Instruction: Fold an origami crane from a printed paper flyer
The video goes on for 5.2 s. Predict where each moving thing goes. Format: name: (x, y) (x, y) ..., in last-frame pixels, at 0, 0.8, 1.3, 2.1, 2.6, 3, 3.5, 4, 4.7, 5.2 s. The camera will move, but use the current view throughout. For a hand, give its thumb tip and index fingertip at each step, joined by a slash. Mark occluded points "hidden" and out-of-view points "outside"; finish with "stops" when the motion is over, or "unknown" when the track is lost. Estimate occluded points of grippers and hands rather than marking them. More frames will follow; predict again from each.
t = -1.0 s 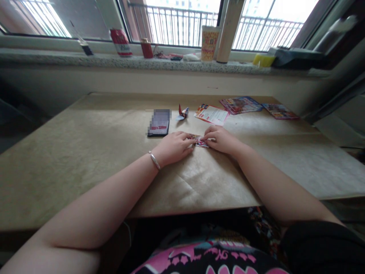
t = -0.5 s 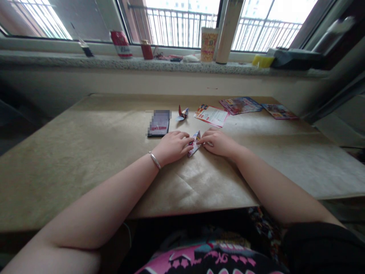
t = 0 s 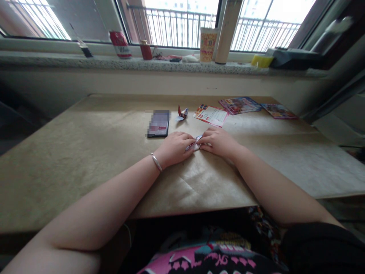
left hand: (195, 151)/(196, 145) (193, 147)/(193, 146) (191, 143)/(189, 145) (192, 147)/(193, 148) stops

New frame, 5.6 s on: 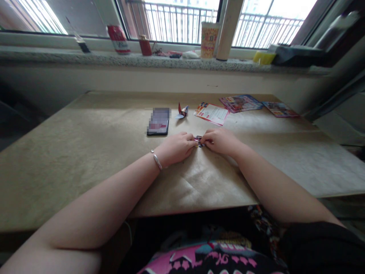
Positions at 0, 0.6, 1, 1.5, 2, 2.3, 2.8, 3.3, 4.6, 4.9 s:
left hand: (194, 147)/(196, 146) (193, 147)/(196, 146) (193, 147)/(196, 147) (193, 147)/(197, 147) (193, 147)/(197, 147) (196, 151)/(199, 141) (194, 146)/(194, 144) (192, 144)/(192, 145) (193, 145)/(194, 141) (194, 146)/(196, 137)

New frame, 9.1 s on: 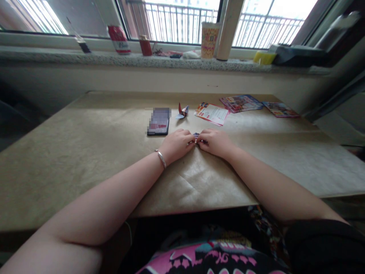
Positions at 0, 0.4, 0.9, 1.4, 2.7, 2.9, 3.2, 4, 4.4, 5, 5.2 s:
right hand: (199, 142)/(198, 143) (198, 143)/(198, 143) (197, 140)/(200, 143) (197, 140)/(200, 142) (202, 140)/(199, 141) (203, 141)/(199, 141) (203, 142)/(199, 143) (204, 143)/(200, 144) stops

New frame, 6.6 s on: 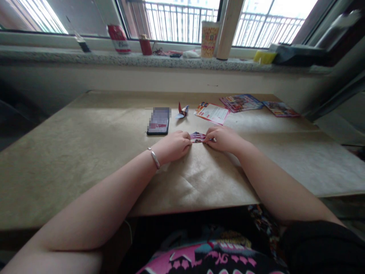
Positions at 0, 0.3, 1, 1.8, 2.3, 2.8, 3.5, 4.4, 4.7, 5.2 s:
left hand: (190, 146)/(190, 148) (193, 148)/(197, 142) (194, 149)/(198, 142) (194, 146)/(195, 140) (195, 150)/(195, 138) (189, 142)/(196, 140) (192, 144)/(194, 144) stops

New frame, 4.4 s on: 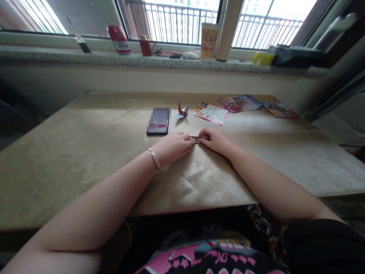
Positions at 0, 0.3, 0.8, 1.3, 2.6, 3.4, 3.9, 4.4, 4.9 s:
left hand: (190, 149)/(194, 145) (190, 150)/(194, 145) (190, 148)/(195, 144) (192, 148)/(193, 145) (192, 146)/(189, 147) (188, 146)/(187, 149) (189, 145)/(188, 147) (190, 146)/(190, 144) (193, 145)/(195, 143)
right hand: (200, 141)/(199, 141) (201, 142)/(198, 143) (202, 142)/(198, 143) (202, 143)/(199, 144) (205, 143)/(200, 145) (208, 144)/(204, 146) (208, 144)/(203, 146) (203, 143)/(202, 143) (200, 142)/(198, 143)

